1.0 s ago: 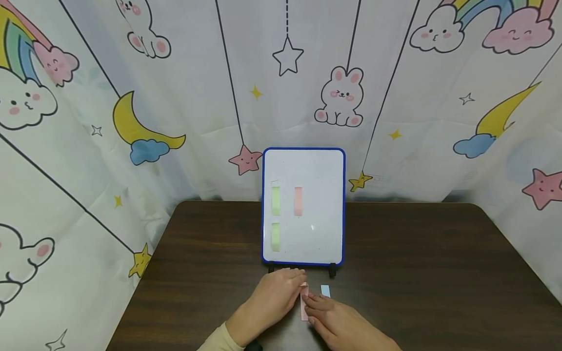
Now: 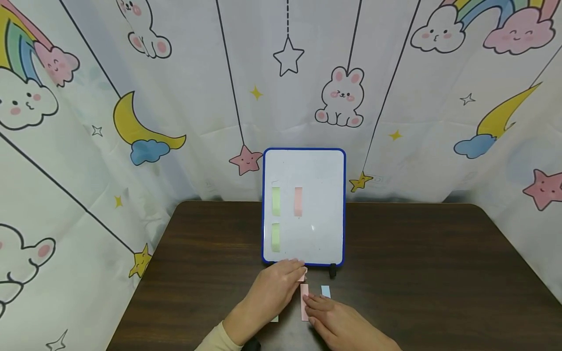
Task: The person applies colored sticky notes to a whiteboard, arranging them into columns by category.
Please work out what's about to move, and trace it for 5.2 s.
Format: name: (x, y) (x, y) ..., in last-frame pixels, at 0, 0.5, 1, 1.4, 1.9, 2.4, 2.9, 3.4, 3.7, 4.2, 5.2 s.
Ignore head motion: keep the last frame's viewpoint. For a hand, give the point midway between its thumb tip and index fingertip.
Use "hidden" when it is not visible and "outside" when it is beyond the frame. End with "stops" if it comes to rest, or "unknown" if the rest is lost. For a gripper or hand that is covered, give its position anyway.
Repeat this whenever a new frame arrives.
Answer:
pink sticky note: (303, 275) (299, 266) (297, 250) (295, 241) stops
left hand: (305, 276) (301, 263) (298, 249) (296, 239) stops

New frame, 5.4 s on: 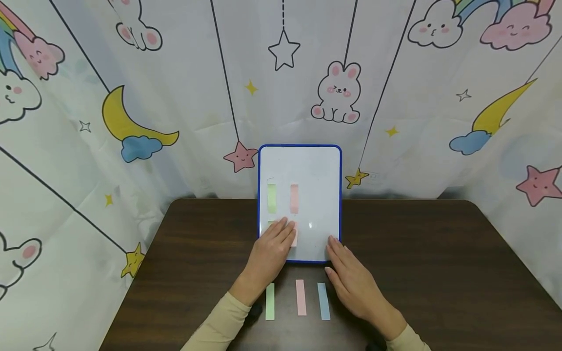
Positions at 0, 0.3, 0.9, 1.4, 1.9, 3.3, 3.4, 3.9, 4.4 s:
blue sticky note: (323, 301) (323, 301) (323, 301) (323, 301) (323, 301) (323, 301) (323, 301) (323, 301) (336, 309)
left hand: (294, 235) (295, 236) (298, 241) (301, 247) (301, 247) (317, 272) (321, 280) (330, 302) (331, 308)

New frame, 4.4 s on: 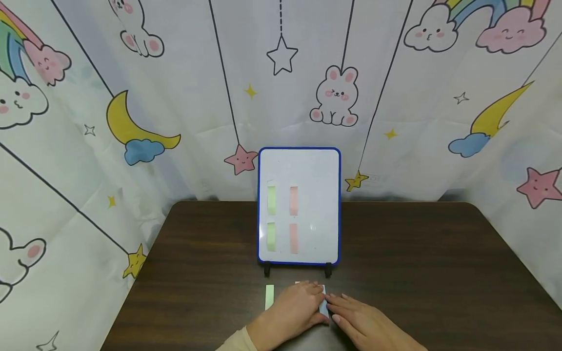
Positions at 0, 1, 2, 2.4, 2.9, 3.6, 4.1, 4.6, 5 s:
blue sticky note: (324, 303) (324, 302) (324, 297) (325, 296) (326, 294) (325, 291) (325, 288) (324, 282) (325, 281)
left hand: (330, 310) (325, 307) (325, 303) (325, 301) (326, 298) (326, 296) (327, 287) stops

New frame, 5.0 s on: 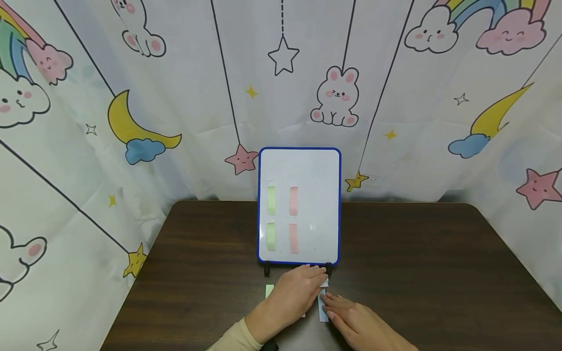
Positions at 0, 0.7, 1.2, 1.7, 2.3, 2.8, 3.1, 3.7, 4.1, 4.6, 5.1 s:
blue sticky note: (325, 281) (318, 255) (319, 231) (319, 215) (319, 201) stops
left hand: (327, 283) (320, 255) (322, 228) (320, 212) (320, 195) stops
right hand: (325, 309) (325, 311) (325, 311) (324, 311) (324, 309) (323, 311) (324, 311) (324, 313) (324, 311) (328, 285) (329, 262)

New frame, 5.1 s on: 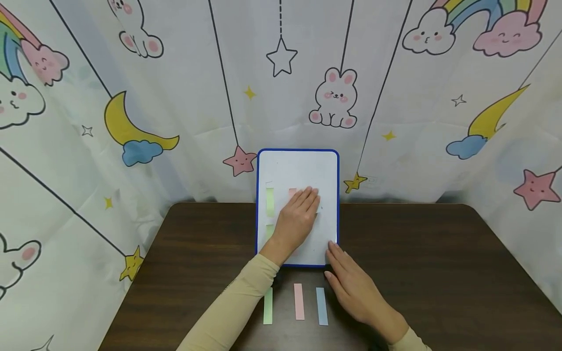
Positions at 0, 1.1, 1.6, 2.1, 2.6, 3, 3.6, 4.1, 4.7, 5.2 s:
left hand: (320, 204) (320, 210) (320, 214) (319, 215) (318, 219) (320, 227) (318, 242) (321, 258) (329, 290) (328, 310)
right hand: (328, 264) (329, 264) (329, 264) (329, 264) (332, 262) (333, 263) (336, 267) (338, 273) (335, 294) (329, 312)

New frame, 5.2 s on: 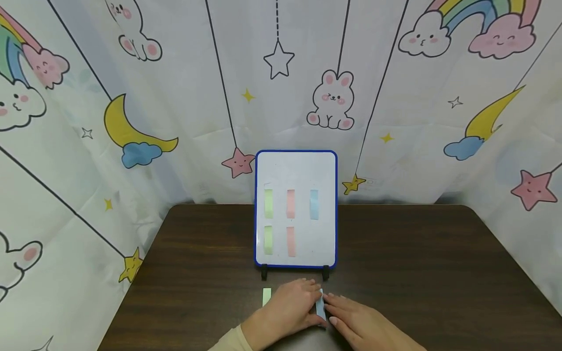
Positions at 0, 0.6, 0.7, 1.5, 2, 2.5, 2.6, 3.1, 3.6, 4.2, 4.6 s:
blue sticky note: (320, 307) (320, 308) (320, 308) (320, 306) (320, 305) (321, 301) (321, 301) (323, 300) (324, 299) (322, 295) (321, 290)
left hand: (326, 311) (324, 316) (325, 316) (323, 311) (325, 315) (321, 305) (321, 305) (320, 307) (322, 306) (323, 296) (323, 291)

